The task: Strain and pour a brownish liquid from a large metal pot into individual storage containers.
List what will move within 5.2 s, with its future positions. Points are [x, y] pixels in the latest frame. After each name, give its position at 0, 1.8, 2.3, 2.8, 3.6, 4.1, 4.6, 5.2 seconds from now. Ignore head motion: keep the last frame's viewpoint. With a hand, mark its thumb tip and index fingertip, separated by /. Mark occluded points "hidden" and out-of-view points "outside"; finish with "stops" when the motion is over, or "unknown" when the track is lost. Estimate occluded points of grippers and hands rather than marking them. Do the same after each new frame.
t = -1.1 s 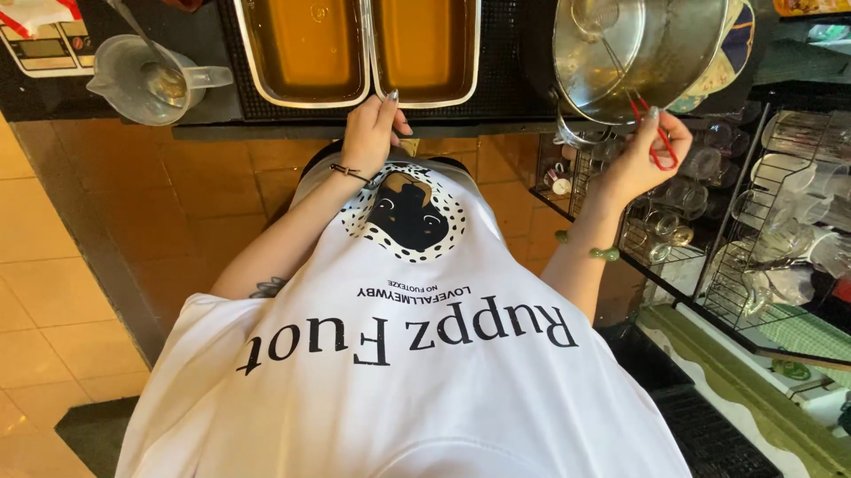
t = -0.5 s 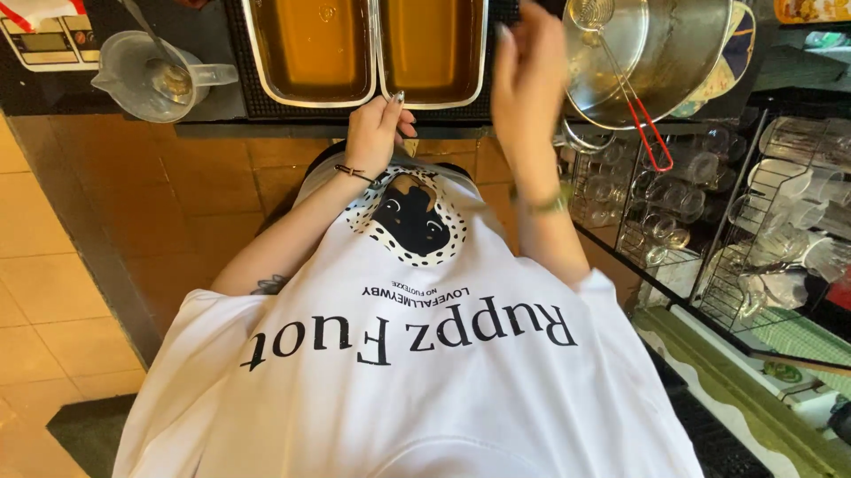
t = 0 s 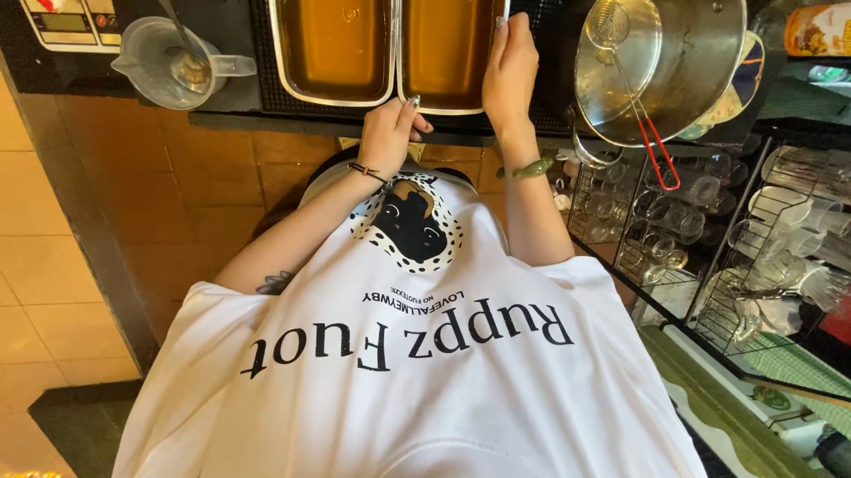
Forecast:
rectangular metal container: [449, 48] [466, 53] [473, 44] stops
white tissue: hidden hidden hidden hidden [415, 36] [412, 112] [405, 89] [397, 62]
left hand: [411, 99]/[421, 122] [426, 105]/[428, 120] [422, 109]/[427, 115] [429, 115]/[431, 116] [427, 108]/[433, 115] [428, 134]/[433, 120] [389, 119]/[396, 102] [391, 121]/[400, 101]
right hand: [505, 22]/[505, 36] [525, 25]/[539, 27] unknown

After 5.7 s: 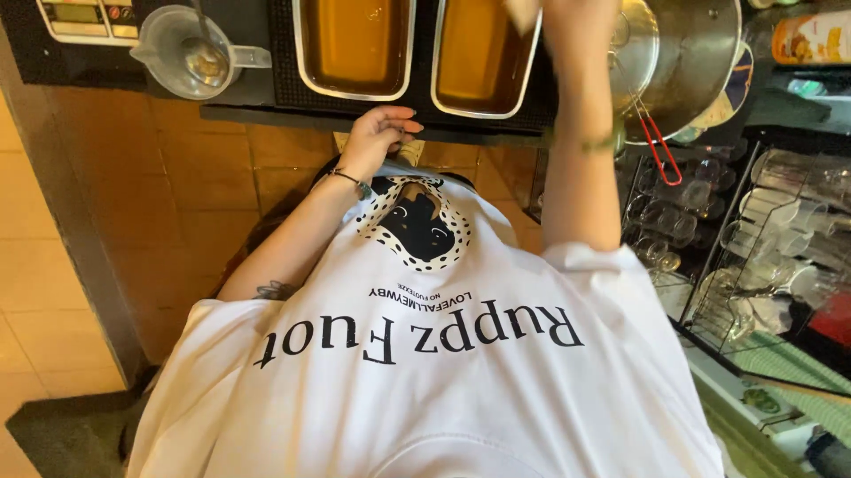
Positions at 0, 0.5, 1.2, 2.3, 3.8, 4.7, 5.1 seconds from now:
red-handled wire skimmer: [637, 101] [637, 101] [666, 87] [426, 76] [434, 59] [427, 38] [407, 46]
left hand: [399, 133]/[410, 113] [385, 138]/[393, 130] [301, 75]/[303, 59] [310, 82]/[312, 59] stops
right hand: outside [740, 123]/[765, 133] [669, 129]/[667, 114] [470, 129]/[461, 116] [473, 99]/[469, 88] [454, 60]/[459, 66] [430, 73]/[434, 76]

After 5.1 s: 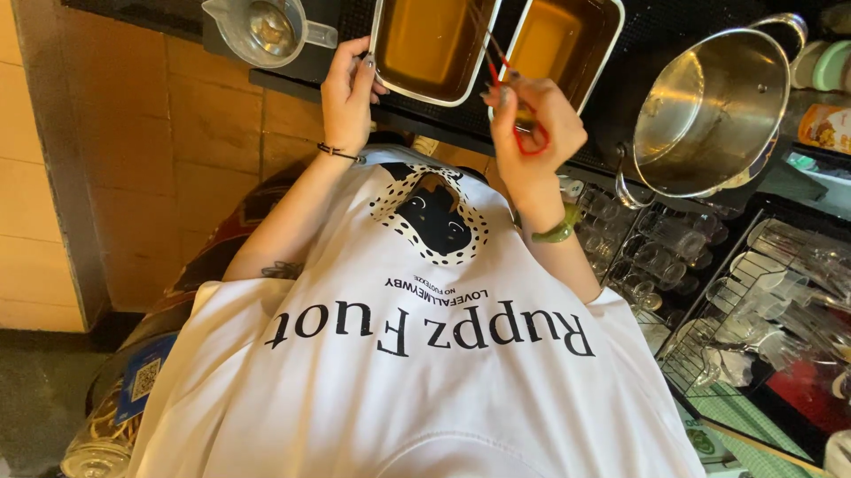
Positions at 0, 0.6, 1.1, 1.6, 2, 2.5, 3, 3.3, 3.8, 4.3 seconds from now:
red-handled wire skimmer: [491, 50] [458, 38] [459, 107] [491, 105] [488, 103] [468, 95] [509, 93] [519, 60] [477, 74] [471, 78]
right hand: [512, 83]/[515, 87] [467, 76]/[475, 71] [491, 155]/[488, 149] [520, 155]/[519, 151] [513, 161]/[510, 153] [492, 148]/[490, 142] [522, 149]/[521, 140] [566, 87]/[554, 88] [516, 98]/[507, 110] [500, 111]/[499, 118]

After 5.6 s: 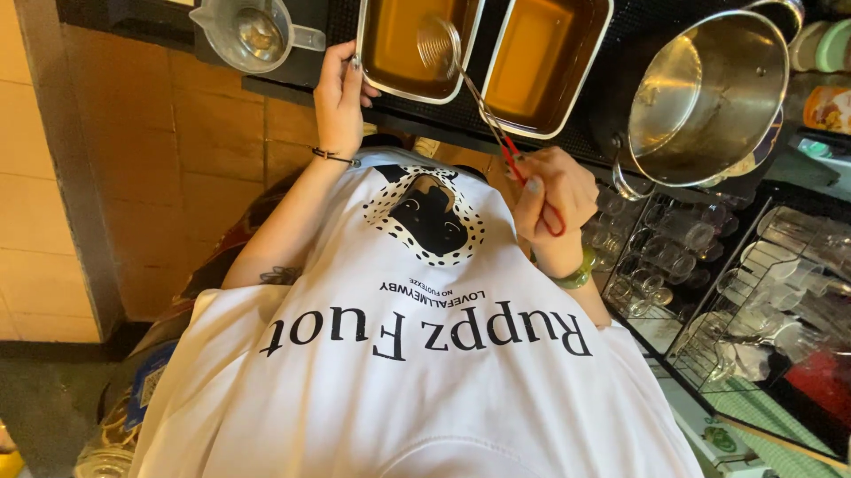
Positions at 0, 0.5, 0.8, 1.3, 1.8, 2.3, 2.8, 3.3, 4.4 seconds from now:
red-handled wire skimmer: [487, 117] [631, 110] [632, 104] [632, 107] [566, 147] [568, 144] [563, 141] [569, 112] [631, 115]
left hand: [356, 64]/[362, 46] [356, 59]/[362, 47] [354, 58]/[361, 46] [352, 59]/[357, 47] [351, 60]/[357, 46] [349, 60]/[355, 46] [349, 60]/[355, 47] [349, 60]/[355, 48] [345, 78]/[336, 68]
right hand: [536, 169]/[529, 167] [691, 148]/[661, 147] [678, 131]/[652, 132] [675, 132]/[652, 138] [612, 172]/[597, 179] [606, 170]/[591, 175] [598, 164]/[587, 172] [605, 134]/[591, 144] [680, 138]/[652, 143]

